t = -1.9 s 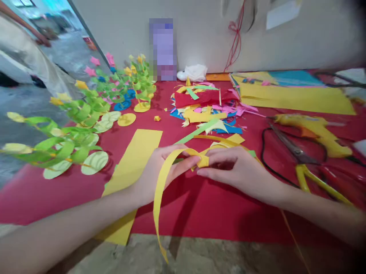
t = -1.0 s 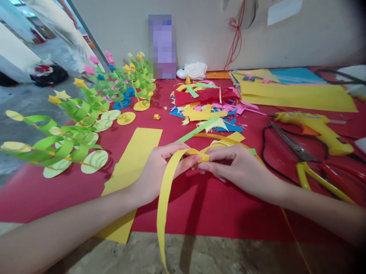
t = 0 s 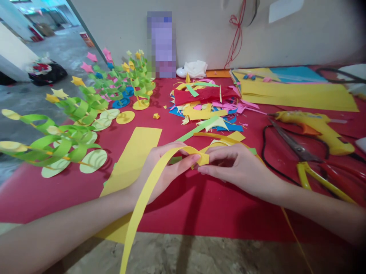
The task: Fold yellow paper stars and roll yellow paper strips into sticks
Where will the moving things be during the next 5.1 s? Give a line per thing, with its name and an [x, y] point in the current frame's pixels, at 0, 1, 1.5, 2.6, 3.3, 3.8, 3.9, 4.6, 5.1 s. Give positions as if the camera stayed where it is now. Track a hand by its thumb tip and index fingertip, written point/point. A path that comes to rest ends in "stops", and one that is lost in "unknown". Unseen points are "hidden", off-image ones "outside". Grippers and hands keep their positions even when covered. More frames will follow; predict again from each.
left hand: [199, 157]/[197, 162] [199, 156]/[200, 165] [199, 156]/[197, 156] [196, 160]/[197, 157] [198, 161]/[199, 164] [197, 163]/[200, 164] [196, 163]/[199, 164] [205, 174]/[207, 184] [207, 174]/[206, 186]
right hand: [198, 170]/[196, 175] [203, 164]/[197, 178] [205, 161]/[205, 179] [203, 162]/[209, 165] [205, 162]/[210, 163] [203, 162]/[210, 162] [203, 162]/[210, 162] [202, 168]/[210, 168] [204, 170]/[214, 168]

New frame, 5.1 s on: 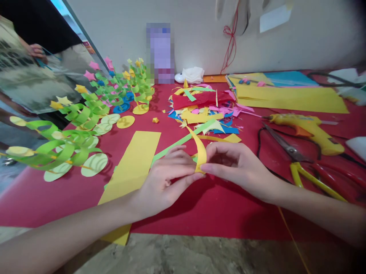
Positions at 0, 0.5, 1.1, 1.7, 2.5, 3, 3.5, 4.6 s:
yellow paper strip with a pentagon knot: [201, 161] [201, 161] [199, 169] [194, 176] [197, 162] [197, 158] [201, 162] [199, 160]
left hand: [203, 175]/[203, 187] [200, 175]/[202, 188] [194, 166]/[191, 183] [192, 172]/[198, 183] [196, 165]/[197, 165] [195, 161]/[197, 160] [197, 162]/[199, 166] [194, 165]/[200, 163]
right hand: [200, 171]/[210, 170] [201, 171]/[209, 167] [206, 165]/[200, 170] [207, 176]/[202, 182] [202, 166]/[209, 171] [199, 167]/[202, 177] [201, 168]/[220, 186] [201, 167]/[200, 181]

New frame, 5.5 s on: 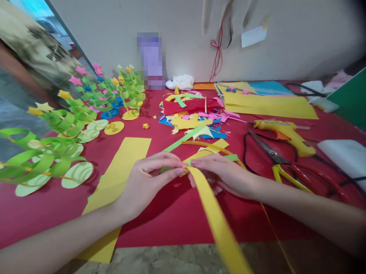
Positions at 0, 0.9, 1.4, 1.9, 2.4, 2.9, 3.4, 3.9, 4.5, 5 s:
left hand: [183, 169]/[187, 171] [185, 173]/[184, 187] [180, 166]/[178, 184] [181, 166]/[182, 175] [184, 169]/[186, 170] [183, 169]/[185, 171] [182, 167]/[185, 167] [184, 169]/[185, 168] [181, 172]/[186, 168] [180, 174]/[193, 170]
right hand: [191, 162]/[200, 184] [190, 172]/[195, 189] [194, 170]/[186, 174] [198, 174]/[188, 170] [195, 174]/[194, 178] [195, 174]/[188, 164] [195, 173]/[190, 163] [191, 172]/[190, 178] [192, 177]/[199, 189] [194, 176]/[199, 186]

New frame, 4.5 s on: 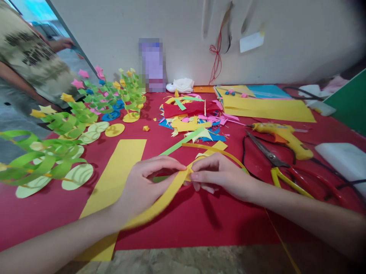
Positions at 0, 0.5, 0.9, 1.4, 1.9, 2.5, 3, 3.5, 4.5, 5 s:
yellow paper strip with a pentagon knot: [186, 174] [187, 174] [185, 166] [187, 166] [187, 168] [188, 173] [185, 173] [187, 173] [187, 175] [189, 177]
left hand: [181, 174]/[186, 170] [179, 177]/[192, 172] [184, 171]/[184, 170] [184, 171]/[183, 170] [187, 174]/[183, 184] [186, 176]/[183, 193] [180, 174]/[179, 190] [176, 162]/[182, 169] [182, 173]/[184, 171] [184, 178]/[188, 178]
right hand: [191, 179]/[198, 191] [193, 178]/[198, 189] [186, 177]/[195, 186] [188, 172]/[197, 186] [190, 167]/[193, 181] [190, 169]/[186, 171] [196, 173]/[187, 175] [194, 178]/[194, 185] [192, 179]/[196, 188] [192, 174]/[200, 188]

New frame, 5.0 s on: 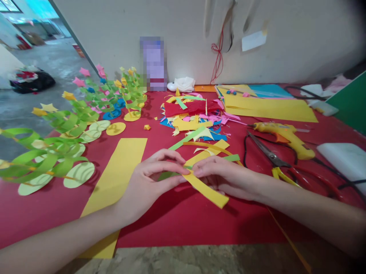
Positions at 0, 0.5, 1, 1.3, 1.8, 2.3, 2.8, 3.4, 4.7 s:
yellow paper strip with a pentagon knot: [190, 176] [187, 169] [187, 176] [186, 168] [186, 168] [186, 169] [188, 170] [188, 174] [190, 186]
left hand: [185, 177]/[189, 177] [184, 172]/[185, 168] [185, 172]/[186, 161] [178, 164]/[187, 161] [185, 173]/[190, 171] [184, 168]/[185, 164] [184, 170]/[188, 167] [188, 175]/[190, 178] [185, 174]/[190, 191]
right hand: [194, 173]/[201, 187] [197, 169]/[193, 174] [200, 175]/[186, 175] [196, 169]/[187, 172] [192, 171]/[191, 174] [197, 174]/[192, 166] [195, 175]/[191, 166] [190, 181]/[194, 188] [191, 185]/[207, 194]

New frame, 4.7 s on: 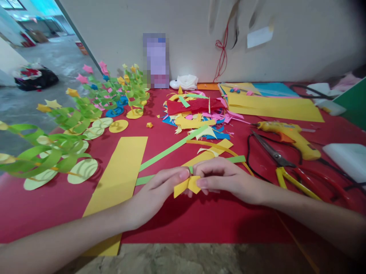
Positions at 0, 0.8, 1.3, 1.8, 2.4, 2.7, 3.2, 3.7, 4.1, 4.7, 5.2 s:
yellow paper strip with a pentagon knot: [193, 184] [199, 187] [198, 187] [198, 187] [197, 185] [201, 184] [194, 178] [192, 174] [192, 178] [191, 167] [191, 170]
left hand: [189, 172]/[193, 189] [199, 189]/[202, 204] [196, 186]/[200, 206] [195, 186]/[192, 207] [194, 187]/[200, 194] [195, 187]/[195, 199] [191, 180]/[187, 194] [190, 176]/[189, 177] [189, 179]/[198, 174] [189, 174]/[189, 170] [192, 175]/[191, 179]
right hand: [195, 183]/[210, 193] [198, 179]/[210, 189] [198, 179]/[209, 190] [196, 176]/[212, 188] [201, 174]/[212, 187] [202, 175]/[205, 191] [200, 170]/[202, 184] [197, 172]/[201, 180] [195, 182]/[194, 182] [194, 169]/[203, 169] [194, 171]/[197, 171]

